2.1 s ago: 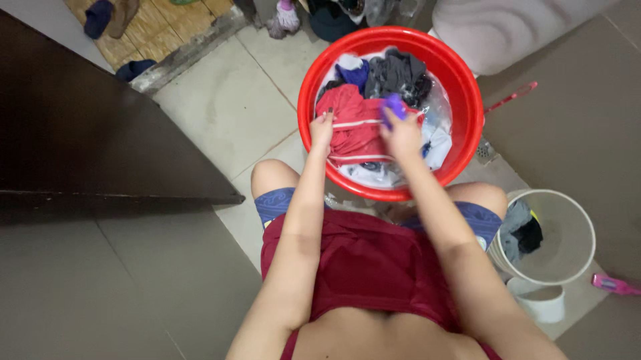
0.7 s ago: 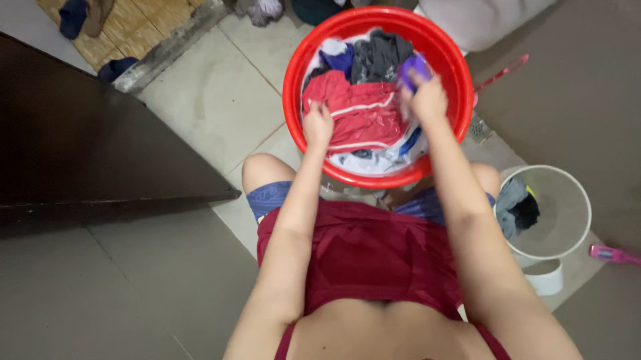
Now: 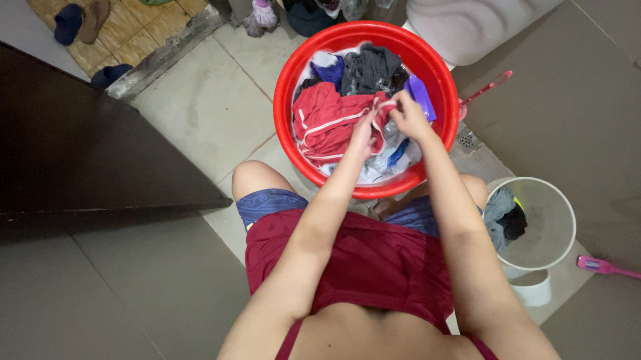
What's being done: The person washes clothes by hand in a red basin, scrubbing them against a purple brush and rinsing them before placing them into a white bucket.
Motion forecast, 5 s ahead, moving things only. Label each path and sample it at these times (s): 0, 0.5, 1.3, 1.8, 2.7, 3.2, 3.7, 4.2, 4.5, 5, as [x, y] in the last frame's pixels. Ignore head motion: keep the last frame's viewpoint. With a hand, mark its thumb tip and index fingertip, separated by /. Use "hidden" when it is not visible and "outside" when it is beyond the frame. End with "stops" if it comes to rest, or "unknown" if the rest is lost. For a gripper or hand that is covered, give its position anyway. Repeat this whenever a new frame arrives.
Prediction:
red shorts with white trim: [340, 122] [385, 95] [350, 109] [346, 111] [342, 111] [350, 104] [351, 111] [344, 110] [357, 101] [345, 109]
purple scrub brush: [420, 98] [420, 98] [417, 76] [378, 88] [370, 82] [339, 94] [417, 69] [359, 69] [337, 88] [363, 84]
left hand: [372, 112]/[377, 110] [388, 59]/[394, 60] [338, 104]/[340, 114] [330, 104]/[334, 113] [328, 105]/[330, 113] [327, 106]/[330, 113] [322, 104]/[330, 115] [307, 100]/[333, 106] stops
right hand: [391, 112]/[393, 103] [423, 63]/[435, 62] [403, 101]/[431, 78] [363, 117]/[372, 79] [367, 112]/[381, 74] [351, 120]/[361, 80] [408, 93]/[424, 60] [357, 111]/[355, 90] [349, 124]/[344, 101] [352, 125]/[352, 107]

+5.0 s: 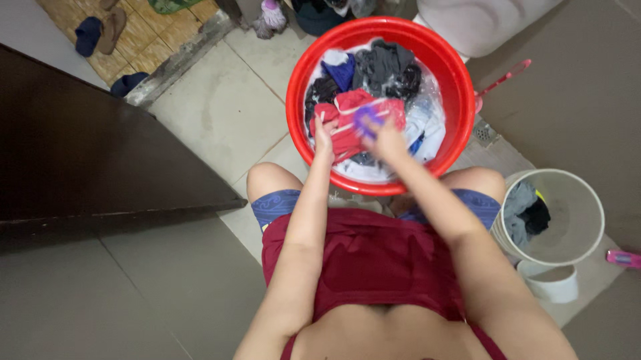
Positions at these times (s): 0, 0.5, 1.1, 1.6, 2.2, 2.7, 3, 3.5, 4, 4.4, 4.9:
red shorts with white trim: [353, 122] [357, 126] [370, 112] [404, 79] [390, 102] [391, 106] [376, 114] [364, 96] [378, 90] [369, 115] [387, 91]
purple scrub brush: [368, 122] [398, 117] [431, 158] [431, 158] [431, 158] [431, 158] [431, 158] [431, 158] [431, 158] [431, 158] [423, 106]
left hand: [315, 116]/[341, 122] [326, 114]/[344, 121] [414, 80]/[420, 73] [381, 12]/[377, 20] [370, 124]/[348, 111] [345, 118]/[371, 111] [323, 103]/[344, 91] [324, 74]/[357, 62] [314, 63]/[337, 74] [368, 114]/[360, 109] [314, 98]/[296, 62]
right hand: [360, 140]/[359, 121] [384, 125]/[387, 105] [385, 116]/[390, 86] [476, 36]/[478, 40] [410, 40]/[418, 28] [428, 36]/[428, 27] [417, 93]/[428, 83] [393, 87]/[386, 74] [432, 77]/[436, 71] [382, 109]/[387, 105] [476, 65]/[495, 58]

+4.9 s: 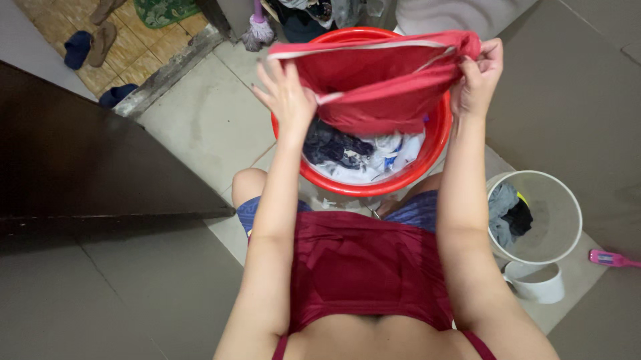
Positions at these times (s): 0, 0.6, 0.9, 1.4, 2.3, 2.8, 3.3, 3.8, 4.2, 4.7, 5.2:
red shorts with white trim: [376, 85] [344, 106] [336, 106] [329, 107] [332, 105] [348, 102] [353, 108] [349, 125] [348, 126] [341, 120] [341, 119]
purple scrub brush: [407, 91] [408, 82] [404, 85] [346, 97] [421, 87] [421, 87] [421, 87] [406, 89] [406, 91] [353, 103] [372, 99]
left hand: [306, 94]/[287, 58] [309, 118]/[294, 108] [285, 110]/[278, 99] [257, 111]/[279, 103] [272, 96]/[289, 83] [339, 98]/[351, 103] [350, 97]/[352, 97] [342, 120]/[341, 120] [345, 122]/[344, 125] [330, 111]/[338, 111] [309, 107]/[334, 106]
right hand: [460, 58]/[478, 51] [404, 90]/[417, 75] [398, 93]/[417, 87] [342, 110]/[360, 79] [363, 102]/[372, 92] [375, 72]/[376, 72] [375, 94]/[380, 73] [403, 97]/[420, 82] [399, 99]/[416, 85] [351, 117]/[360, 85] [359, 110]/[377, 82]

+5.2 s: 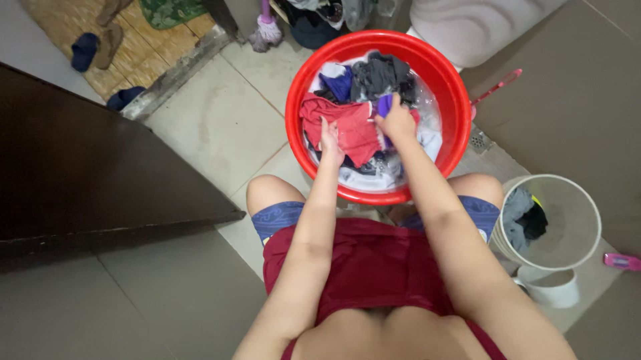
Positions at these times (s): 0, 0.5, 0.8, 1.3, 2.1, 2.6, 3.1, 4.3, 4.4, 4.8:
red shorts with white trim: [353, 128] [351, 124] [352, 121] [356, 121] [343, 96] [368, 117] [380, 101] [426, 86] [461, 81] [588, 136]
purple scrub brush: [385, 110] [367, 112] [402, 102] [420, 88] [426, 103] stops
left hand: [320, 117]/[344, 115] [323, 111]/[345, 111] [330, 108]/[338, 109] [360, 131]/[352, 118] [300, 72]/[307, 78] [340, 100]/[352, 93] [350, 84]/[357, 81] [414, 75]/[400, 65] [436, 75]/[424, 56] [547, 154]/[561, 115]
right hand: [371, 121]/[390, 92] [367, 128]/[387, 96] [388, 114]/[409, 88] [408, 95]/[439, 68] [382, 85]/[387, 72] [377, 106]/[366, 102] [418, 96]/[395, 84] [449, 61]/[434, 60] [493, 60]/[475, 54] [603, 119]/[620, 118]

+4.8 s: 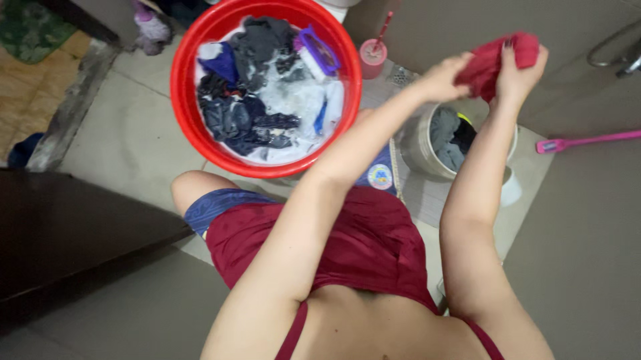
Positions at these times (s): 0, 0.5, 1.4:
red shorts with white trim: [495, 64] [476, 140] [476, 140]
left hand: [470, 91]/[474, 48] [409, 80]/[409, 52] [264, 124]/[266, 92]
right hand: [509, 42]/[524, 38] [428, 49]/[444, 36] [302, 150]/[304, 133]

